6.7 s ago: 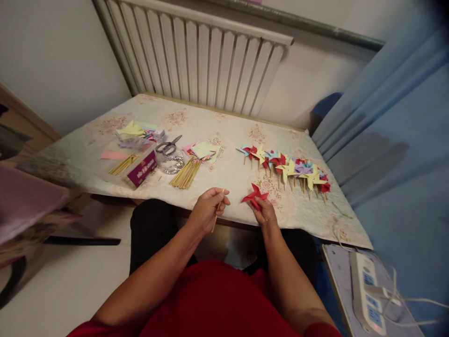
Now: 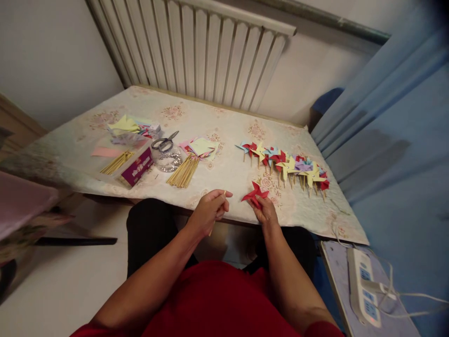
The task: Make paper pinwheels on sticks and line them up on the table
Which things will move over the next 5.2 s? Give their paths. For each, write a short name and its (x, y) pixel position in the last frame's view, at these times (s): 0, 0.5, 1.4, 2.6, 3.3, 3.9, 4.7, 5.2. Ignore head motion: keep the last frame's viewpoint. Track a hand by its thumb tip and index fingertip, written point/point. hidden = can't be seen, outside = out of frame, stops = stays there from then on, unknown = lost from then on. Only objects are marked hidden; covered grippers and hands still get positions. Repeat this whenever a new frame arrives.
red paper pinwheel: (255, 194) (255, 194) (236, 191) (214, 178) (215, 178) (215, 179) (221, 178) (222, 176)
thin wooden stick: (217, 213) (218, 189) (212, 180) hidden hidden hidden hidden hidden
left hand: (228, 196)/(231, 196) (227, 180)/(228, 178) (218, 174)/(217, 174) (216, 178)/(216, 176) (217, 180)/(217, 178) stops
right hand: (256, 196)/(258, 193) (254, 195)/(256, 191) (233, 191)/(237, 190) (221, 179)/(216, 178) (221, 179)/(217, 179) (220, 178)/(218, 180) (220, 178)/(224, 180) (220, 178)/(223, 176)

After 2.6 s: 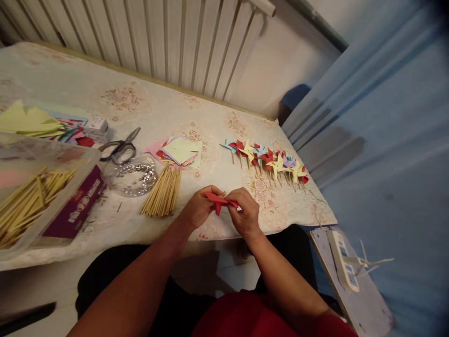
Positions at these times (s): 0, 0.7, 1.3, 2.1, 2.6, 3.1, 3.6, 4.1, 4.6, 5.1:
red paper pinwheel: (220, 200) (220, 200) (220, 201) (226, 197) (226, 194) (224, 195) (230, 191) (236, 187) (221, 177) (219, 175)
thin wooden stick: hidden hidden hidden hidden hidden hidden hidden (218, 211) (214, 202) (214, 199)
left hand: (224, 201)/(220, 196) (224, 202)/(221, 198) (222, 201)/(221, 199) (222, 199)/(222, 198) (222, 198)/(219, 200) (222, 199)/(220, 200) (223, 203)/(221, 204) (225, 209)/(222, 209) (220, 198)/(215, 200) (219, 197)/(214, 200)
right hand: (230, 201)/(224, 202) (230, 200)/(225, 202) (228, 200)/(226, 203) (225, 198)/(229, 198) (224, 197)/(226, 193) (224, 198)/(227, 194) (229, 195)/(232, 192) (237, 191)/(239, 188) (229, 198)/(228, 198) (213, 207)/(213, 206)

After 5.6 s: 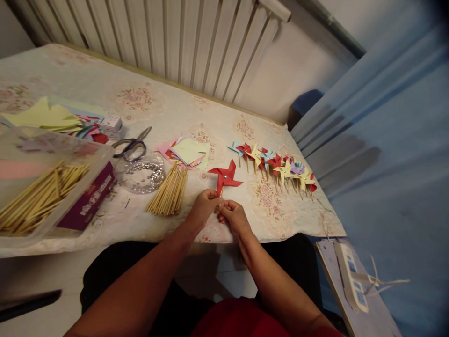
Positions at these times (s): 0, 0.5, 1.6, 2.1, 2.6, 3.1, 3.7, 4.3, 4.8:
red paper pinwheel: (225, 177) (223, 177) (222, 177) (222, 178) (224, 178) (221, 177) (227, 174) (245, 169) (249, 153)
thin wooden stick: (220, 200) (220, 198) (219, 201) (220, 201) (221, 200) (220, 200) (225, 197) (243, 189) (248, 171)
right hand: (217, 207)/(219, 208) (217, 209)/(219, 209) (217, 209)/(219, 209) (216, 208)/(219, 209) (217, 208)/(219, 209) (217, 208)/(219, 208) (221, 206)/(222, 207) (243, 196)/(242, 197) (249, 179)/(246, 179)

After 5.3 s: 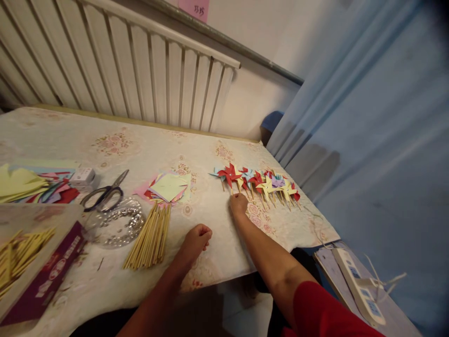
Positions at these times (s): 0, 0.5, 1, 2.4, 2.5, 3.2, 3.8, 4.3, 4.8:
red paper pinwheel: (230, 174) (228, 175) (227, 175) (222, 179) stops
pale green paper square: (170, 186) (170, 186) (170, 186) (170, 186) (170, 186) (170, 186) (168, 187) (170, 186) (176, 196)
left hand: (213, 233)/(210, 235) (213, 233)/(210, 235) (212, 233)/(210, 235) (209, 236)/(209, 237) (209, 236)/(208, 238) (207, 236)/(206, 238) (207, 236)/(206, 238) (207, 236)/(207, 237) (200, 225)/(200, 228)
right hand: (235, 198)/(232, 197) (234, 195)/(232, 196) (233, 195)/(232, 195) (203, 201)/(200, 202) (195, 200)/(191, 200) (176, 200)/(167, 195) (175, 194)/(172, 194) (180, 185)/(178, 189) unknown

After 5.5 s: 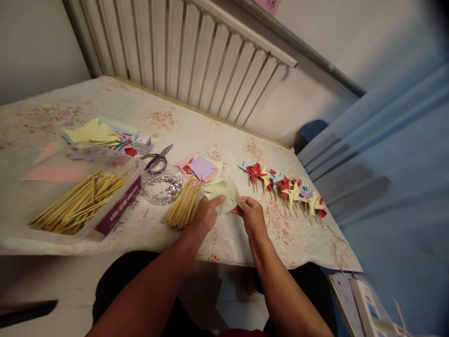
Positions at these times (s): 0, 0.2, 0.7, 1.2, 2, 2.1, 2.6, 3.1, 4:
right hand: (237, 199)/(237, 201) (236, 203)/(238, 206) (236, 206)/(236, 209) (234, 209)/(234, 212) (240, 205)/(235, 208) (240, 204)/(236, 208) (235, 209)/(234, 212) (234, 210)/(233, 211) (236, 207)/(235, 213)

